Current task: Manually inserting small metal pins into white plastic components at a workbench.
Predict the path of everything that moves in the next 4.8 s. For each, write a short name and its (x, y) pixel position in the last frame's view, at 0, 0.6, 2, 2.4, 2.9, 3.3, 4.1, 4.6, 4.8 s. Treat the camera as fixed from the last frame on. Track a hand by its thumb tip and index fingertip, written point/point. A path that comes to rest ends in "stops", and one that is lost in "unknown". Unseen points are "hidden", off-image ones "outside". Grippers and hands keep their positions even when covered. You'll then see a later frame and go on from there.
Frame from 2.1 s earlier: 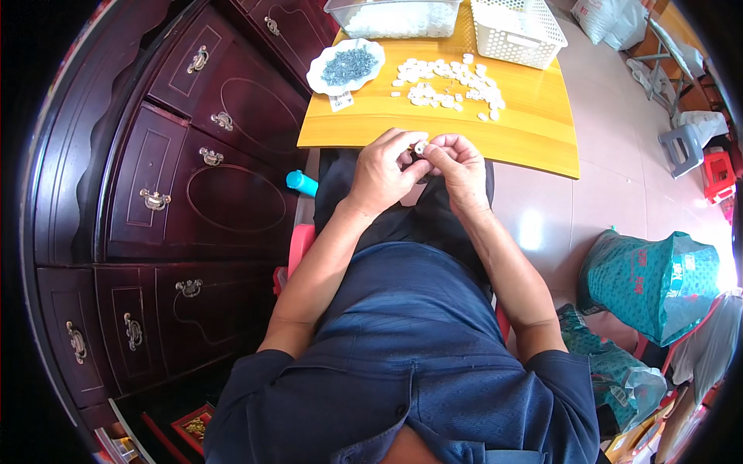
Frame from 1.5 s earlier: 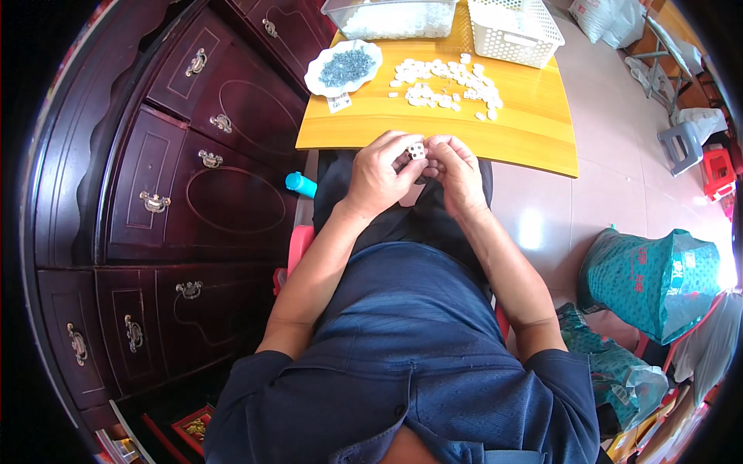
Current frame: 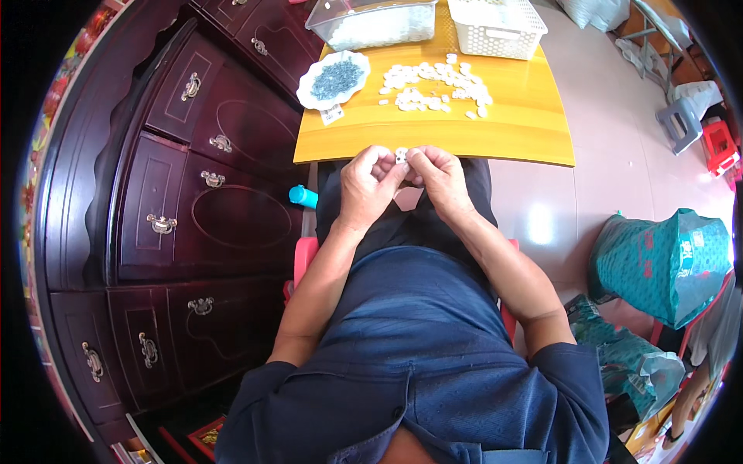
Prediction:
white oval plastic shell: (401, 153) (398, 152) (397, 156) (396, 157) (396, 158) (392, 158) (384, 115) (412, 125) (419, 126)
small white plastic insert: (401, 160) (399, 161) (396, 162) (395, 162) (394, 165) (392, 168) (417, 151) (447, 141) (451, 139)
left hand: (403, 166)/(395, 160) (396, 163)/(396, 168) (397, 170)/(394, 151) (396, 169)/(394, 152) (394, 161)/(393, 154) (391, 159)/(389, 145) (387, 123)/(385, 115) (411, 123)/(410, 115) (415, 125)/(415, 115)
right hand: (411, 151)/(404, 162) (408, 152)/(402, 162) (406, 155)/(400, 167) (405, 159)/(399, 168) (403, 160)/(396, 165) (400, 165)/(396, 169) (424, 150)/(418, 153) (454, 138)/(456, 137) (458, 133)/(459, 127)

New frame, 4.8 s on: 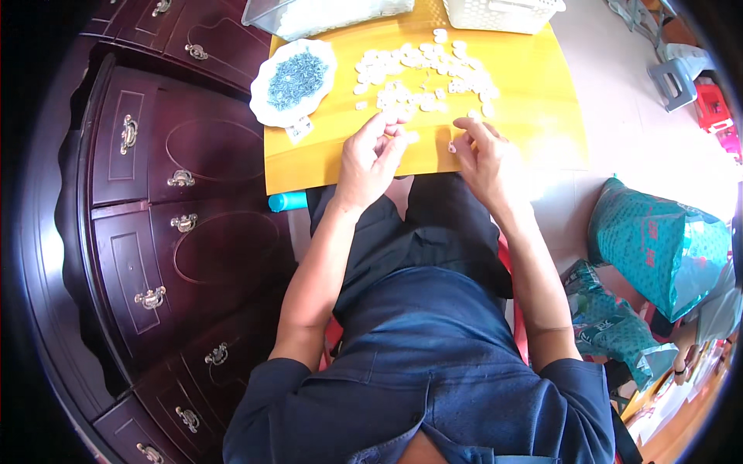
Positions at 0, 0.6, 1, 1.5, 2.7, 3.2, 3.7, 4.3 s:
white oval plastic shell: (412, 137) (431, 154) (444, 145) stops
thin wooden toothpick: hidden hidden hidden hidden (428, 144) (433, 155) (433, 149) (396, 134)
left hand: (407, 138)/(406, 121) (391, 160)/(393, 139) (348, 144)/(344, 141) (346, 147)/(343, 144) (410, 153)/(418, 146) (415, 157)/(422, 153) (412, 152)/(421, 146) (381, 139)/(387, 134)
right hand: (460, 140)/(461, 130) (438, 152)/(430, 143) (451, 143)/(440, 141) stops

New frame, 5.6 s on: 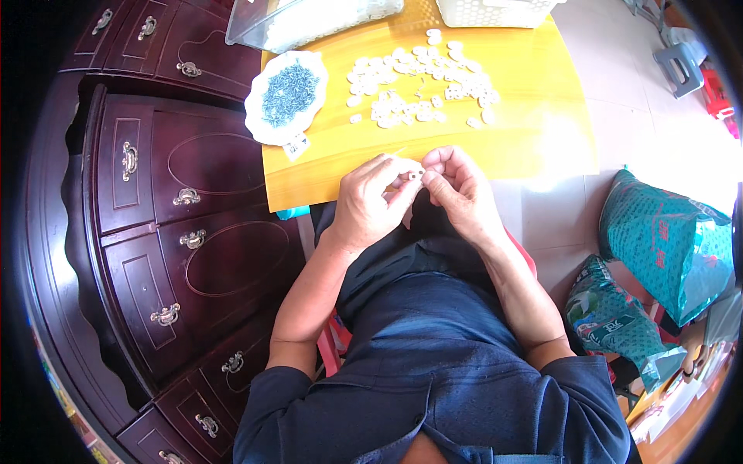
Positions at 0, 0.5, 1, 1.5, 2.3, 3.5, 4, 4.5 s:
white oval plastic shell: (416, 175) (425, 168) hidden hidden (419, 127) stops
small white plastic insert: hidden hidden hidden hidden hidden (438, 152) (420, 154) (416, 153)
left hand: (414, 180)/(415, 171) (416, 174)/(421, 164) (417, 176)/(413, 172) (418, 163)/(419, 155) (418, 185)/(418, 178) (415, 183)/(414, 179) stops
right hand: (426, 172)/(425, 164) (430, 171)/(431, 162) (427, 177)/(429, 168) (448, 158)/(452, 150) (429, 178)/(431, 169) (446, 153)/(451, 144) (436, 154)/(440, 142) (423, 154)/(429, 146)

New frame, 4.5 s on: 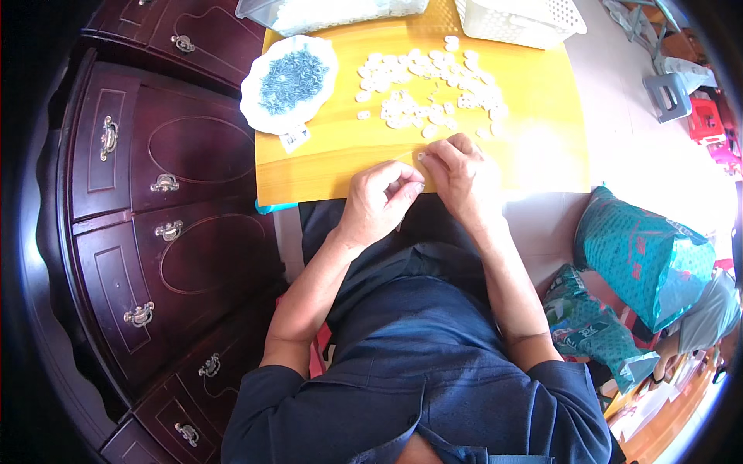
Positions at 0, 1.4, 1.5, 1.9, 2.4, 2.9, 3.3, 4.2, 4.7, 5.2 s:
white oval plastic shell: (430, 131) (430, 131) (430, 131) (430, 131) (430, 131) (430, 131) (428, 128) (434, 160) (437, 166) (436, 173)
small white plastic insert: (421, 157) (436, 187) (435, 187) (437, 187) (438, 185) (456, 173) (455, 172) (454, 176) (447, 181) (441, 181)
left hand: (414, 185)/(416, 182) (422, 182)/(424, 183) (422, 182)/(424, 183) (424, 183)/(425, 184) (429, 181)/(430, 184) (425, 135)/(421, 125) (430, 128)/(426, 122) (434, 166)/(438, 153) (433, 173)/(439, 160) (436, 169)/(437, 160)
right hand: (429, 159)/(436, 152) (443, 186)/(441, 182) (443, 185)/(440, 181) (443, 187)/(444, 180) (445, 187)/(449, 180) (463, 174)/(462, 161) (463, 172)/(462, 161) (464, 174)/(463, 164) (456, 177)/(456, 170) (452, 177)/(450, 172)

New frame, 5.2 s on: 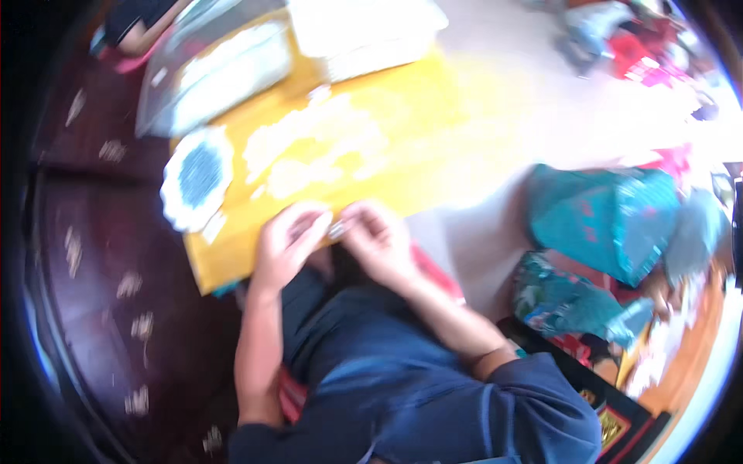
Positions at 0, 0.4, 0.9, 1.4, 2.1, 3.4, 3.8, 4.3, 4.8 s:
right hand: (347, 223)/(344, 219) (340, 223)/(341, 218) (339, 221)/(339, 218) (339, 221)/(339, 218) (331, 223)/(329, 225) (355, 212)/(341, 222) (352, 216)/(340, 227) (347, 220)/(337, 230) (344, 222)/(335, 231)

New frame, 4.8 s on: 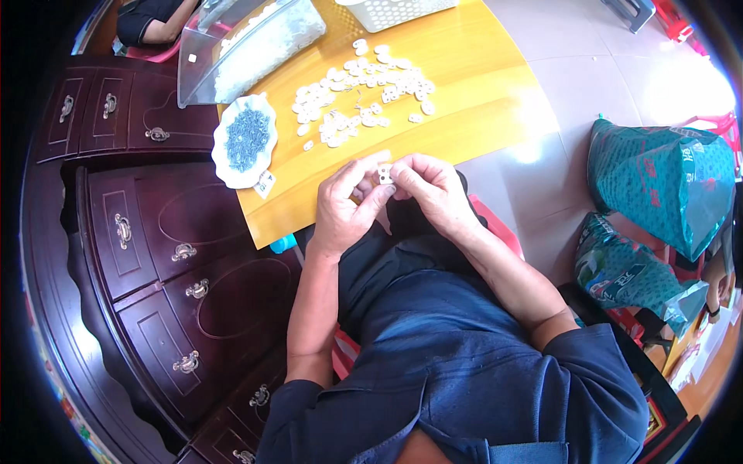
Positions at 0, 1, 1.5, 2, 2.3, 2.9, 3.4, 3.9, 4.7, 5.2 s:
white oval plastic shell: (384, 171) (387, 167) (383, 173) (380, 179) (381, 180) (383, 182) (382, 182) (380, 181) (380, 176) (313, 0)
left hand: (390, 185)/(386, 158) (382, 174)/(371, 145) (384, 184)/(378, 155) (385, 190)/(384, 173) (387, 189)/(385, 174) (386, 187)/(385, 178) (381, 182)/(383, 168) (380, 188)/(381, 167) (381, 178)/(384, 170) (310, 57)/(314, 46)

